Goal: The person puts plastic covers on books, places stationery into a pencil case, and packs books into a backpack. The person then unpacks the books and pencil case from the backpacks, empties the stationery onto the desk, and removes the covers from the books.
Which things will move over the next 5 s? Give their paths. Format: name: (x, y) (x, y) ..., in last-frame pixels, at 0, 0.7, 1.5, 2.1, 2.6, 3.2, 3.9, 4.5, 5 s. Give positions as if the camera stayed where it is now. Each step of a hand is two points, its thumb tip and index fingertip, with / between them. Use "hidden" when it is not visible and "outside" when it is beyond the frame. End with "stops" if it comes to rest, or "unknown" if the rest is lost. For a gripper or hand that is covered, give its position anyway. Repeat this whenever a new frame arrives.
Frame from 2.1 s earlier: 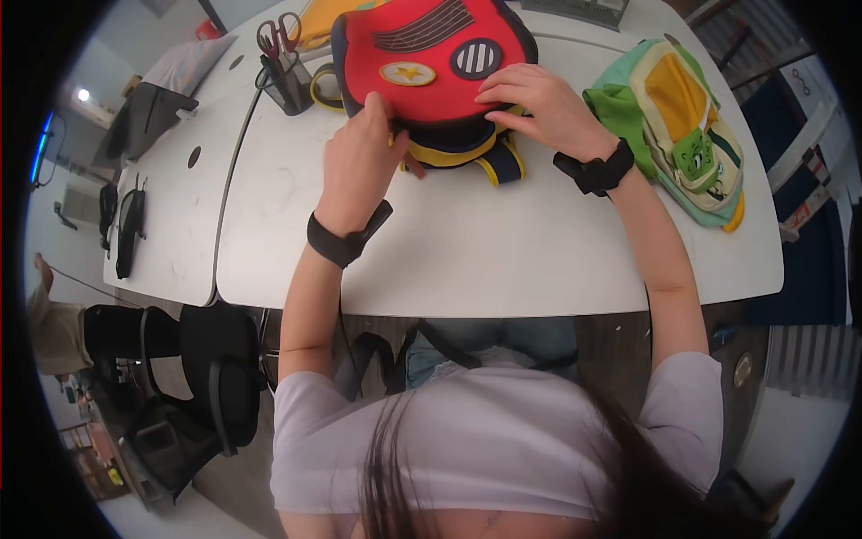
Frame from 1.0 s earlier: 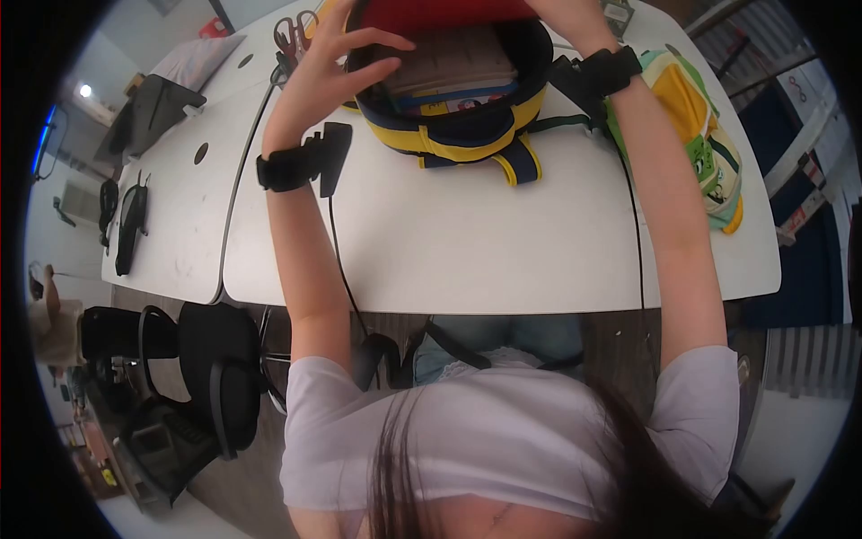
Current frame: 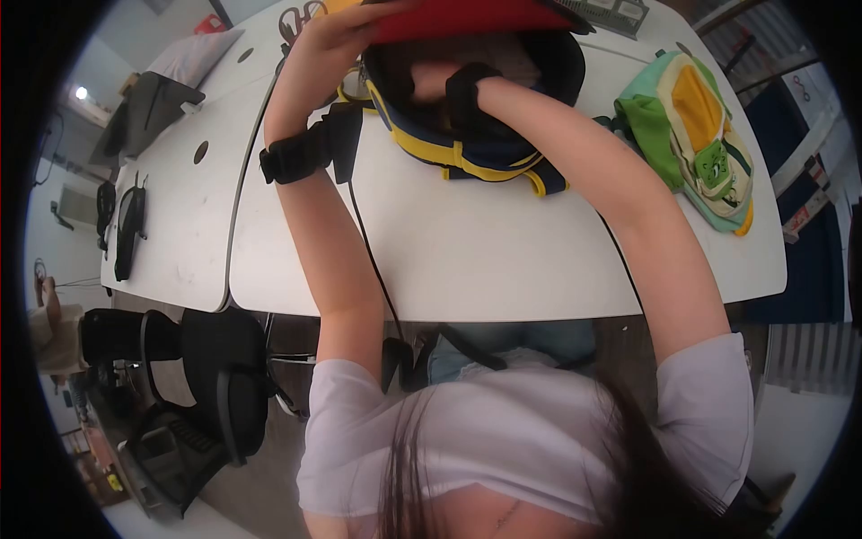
red, navy and yellow backpack: (469, 92) (464, 90) (478, 87) (481, 84) (500, 64) (532, 49) (426, 84) (402, 109) (465, 101)
stack of white, blue and purple books: (492, 61) (462, 76) (476, 80) (471, 71) (504, 97) (521, 112) (512, 109) (529, 97) (635, 141)
teal pen: hidden hidden hidden hidden hidden (570, 62) (550, 52) (598, 43) (727, 102)
left hand: (381, 30)/(401, 1) (368, 15)/outside (399, 21)/outside (435, 71)/(442, 40) (457, 47)/outside (542, 35)/(599, 9) (535, 3)/outside outside (491, 24)/outside
right hand: (406, 94)/(415, 84) (489, 62)/(481, 39) (498, 51)/outside (522, 7)/(497, 8) (546, 65)/(529, 76) (546, 79)/(531, 94) (532, 97)/(549, 94) (584, 92)/(576, 91) (725, 130)/(698, 125)

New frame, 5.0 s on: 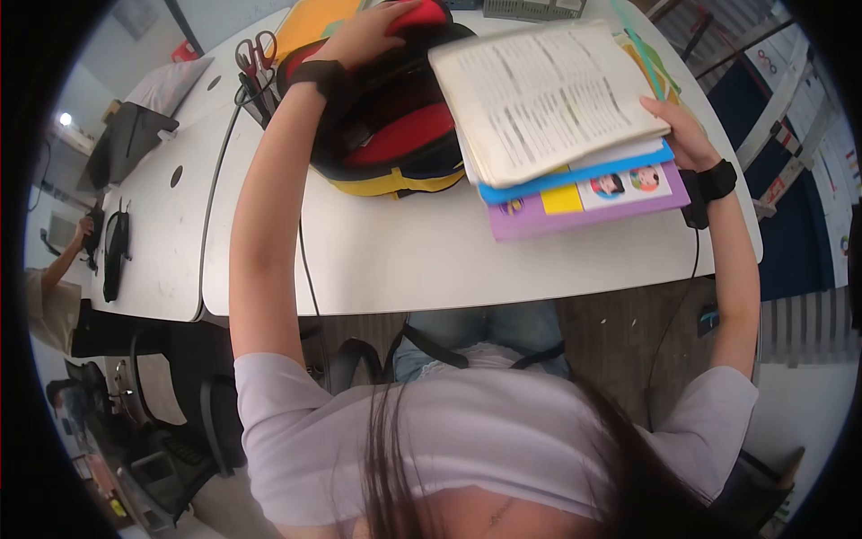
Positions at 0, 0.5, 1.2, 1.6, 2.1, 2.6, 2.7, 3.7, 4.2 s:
red, navy and yellow backpack: (384, 108) (390, 104) (361, 83) (361, 83) (360, 88) (357, 82) (359, 78) (365, 90) (358, 89)
stack of white, blue and purple books: (559, 121) (571, 193) (501, 181) stops
teal pen: (645, 62) (619, 102) (511, 72) (511, 98) stops
left hand: (404, 35)/outside (382, 17)/(395, 2) (468, 220)/(520, 172) (454, 144)/(451, 135) (353, 61)/(364, 33) (369, 60)/(380, 42) (374, 55)/(385, 35) (379, 80)/(378, 71) (513, 65)/(505, 51)
right hand: (649, 92)/(623, 95) (642, 142)/(617, 137) (534, 82)/(528, 89) (537, 91)/(529, 88) (458, 71)/(432, 57) (396, 23)/outside (404, 26)/(375, 3) outside/(391, 3) (548, 122)/(527, 111)

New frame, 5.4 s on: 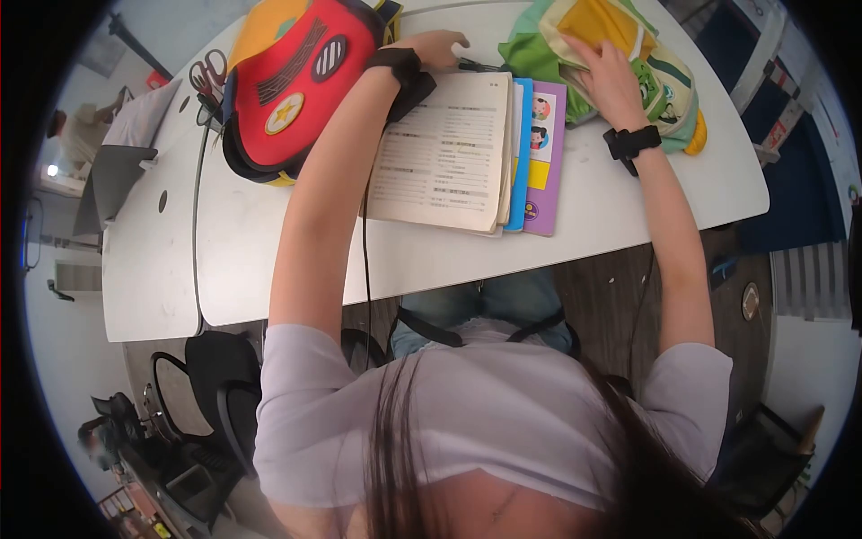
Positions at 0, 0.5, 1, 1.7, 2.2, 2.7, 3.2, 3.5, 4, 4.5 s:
red, navy and yellow backpack: (299, 88) (292, 86) (301, 90) (280, 99) stops
green and yellow backpack: (606, 65) (610, 61) (633, 64) stops
stack of white, blue and purple books: (455, 152) (455, 152) (455, 152) (468, 166) (456, 130) (443, 143) (439, 137) (440, 136) (428, 134) (429, 137)
bunch of pens: (478, 65) (451, 49) stops
left hand: (448, 62)/(467, 43) (374, 84)/(390, 41) (353, 120)/(368, 66) (438, 128)/(427, 126) (398, 109)/(402, 106) (377, 120)/(365, 105) (386, 130)/(369, 124) (390, 133)/(371, 127) (368, 124)/(350, 96) (375, 139)/(349, 102)
right hand: (581, 71)/(567, 37) (611, 69)/(591, 43) (652, 82)/(633, 57) (601, 136)/(584, 137) (527, 82)/(514, 89) (505, 94)/(491, 97) (508, 79)/(495, 83) (497, 84)/(488, 83) (521, 96)/(513, 78) (496, 87)/(488, 80)

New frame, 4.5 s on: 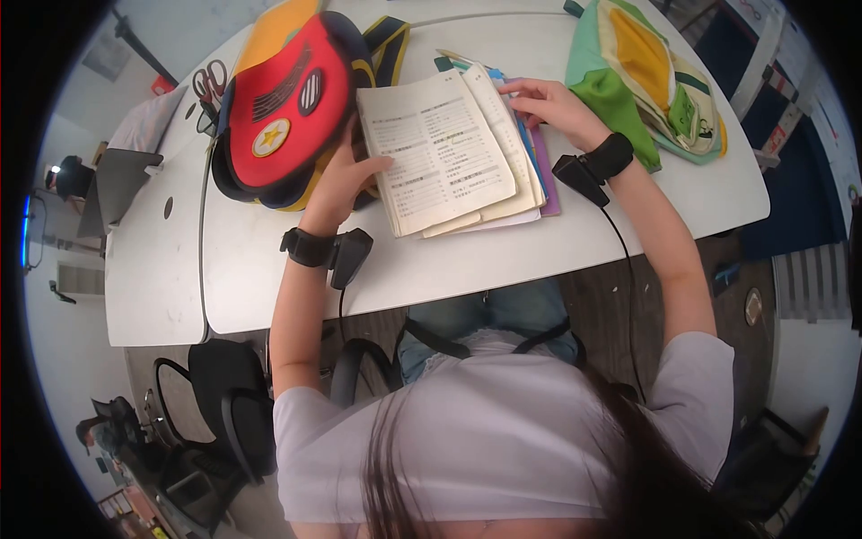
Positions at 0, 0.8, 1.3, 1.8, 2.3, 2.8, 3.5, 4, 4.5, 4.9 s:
green and yellow backpack: (644, 78) (632, 82) (648, 76) (673, 49) (621, 51) (633, 68) (622, 77) (631, 79) (635, 83) (632, 76)
stack of white, blue and purple books: (447, 152) (525, 132) stops
left hand: (391, 152)/(362, 114) (459, 126)/(454, 74) (593, 88)/(591, 59) (594, 31)/(585, 28) (524, 12)/(517, 1) (644, 125)/(653, 111) (616, 137)/(620, 120) (618, 132)/(614, 116) (621, 105)/(617, 89) (638, 127)/(636, 109)
right hand: (510, 102)/(500, 94) (700, 72)/(711, 67) (702, 90)/(706, 92) (746, 31)/(733, 25) (692, 43)/(688, 44) (694, 102)/(686, 108) (687, 82)/(683, 87) (696, 136)/(701, 141) (665, 131)/(673, 133) (645, 119)/(651, 124)

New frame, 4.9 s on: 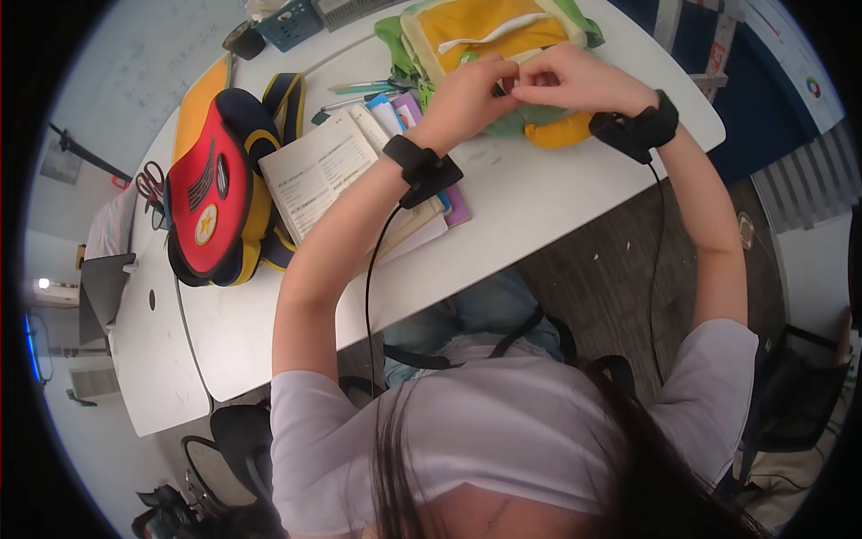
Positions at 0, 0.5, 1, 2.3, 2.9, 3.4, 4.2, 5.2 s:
green and yellow backpack: (496, 51) (487, 62) (492, 64) (505, 54) (502, 58) (501, 61) (499, 51) (520, 31)
book stack with orange and blue cover: hidden hidden hidden (498, 37) (489, 41) (484, 45) (491, 41) (510, 19)
left hand: (525, 101)/(519, 82) (519, 120)/(529, 110) (514, 112)/(507, 111) outside (439, 11)/outside (439, 27)/(459, 1) (444, 38)/(461, 10) (467, 29)/outside
right hand: (524, 91)/(539, 91) (462, 56)/(464, 46) (548, 49)/(548, 37) outside (514, 25)/(510, 20) (500, 29)/(500, 21) (523, 22)/(524, 11) outside

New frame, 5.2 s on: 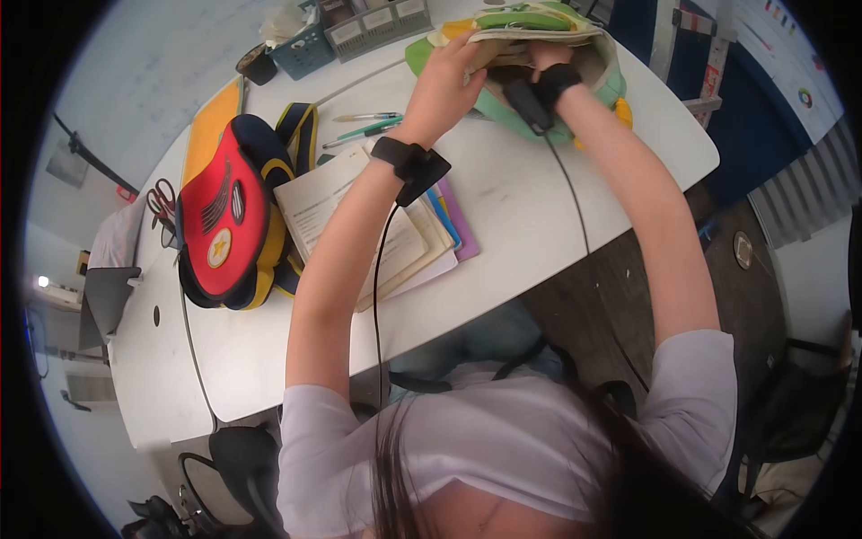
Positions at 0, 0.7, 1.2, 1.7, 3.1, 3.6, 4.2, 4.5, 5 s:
green and yellow backpack: (525, 70) (540, 91) (581, 80) (540, 83) (540, 83) (544, 87) (549, 90) (549, 89) (575, 71)
book stack with orange and blue cover: (515, 57) (583, 67) (423, 69) (407, 118) stops
translucent teal pencil case: hidden hidden hidden hidden hidden (583, 83) (417, 90) (406, 118) (411, 118)
left hand: (478, 70)/(481, 42) (487, 86)/(475, 38) (536, 125)/(539, 96) (535, 109)/(540, 88) (551, 96)/(522, 45) (504, 75)/(497, 57) (366, 94)/(380, 95) (358, 121)/(363, 122) (360, 122)/(365, 123)
right hand: (525, 33)/(537, 17) (632, 67)/(618, 68) (499, 53)/(477, 41) (515, 47)/(500, 55) (560, 53)/(556, 31) (616, 115)/(596, 63) (536, 32)/outside (591, 65)/(599, 71) outside

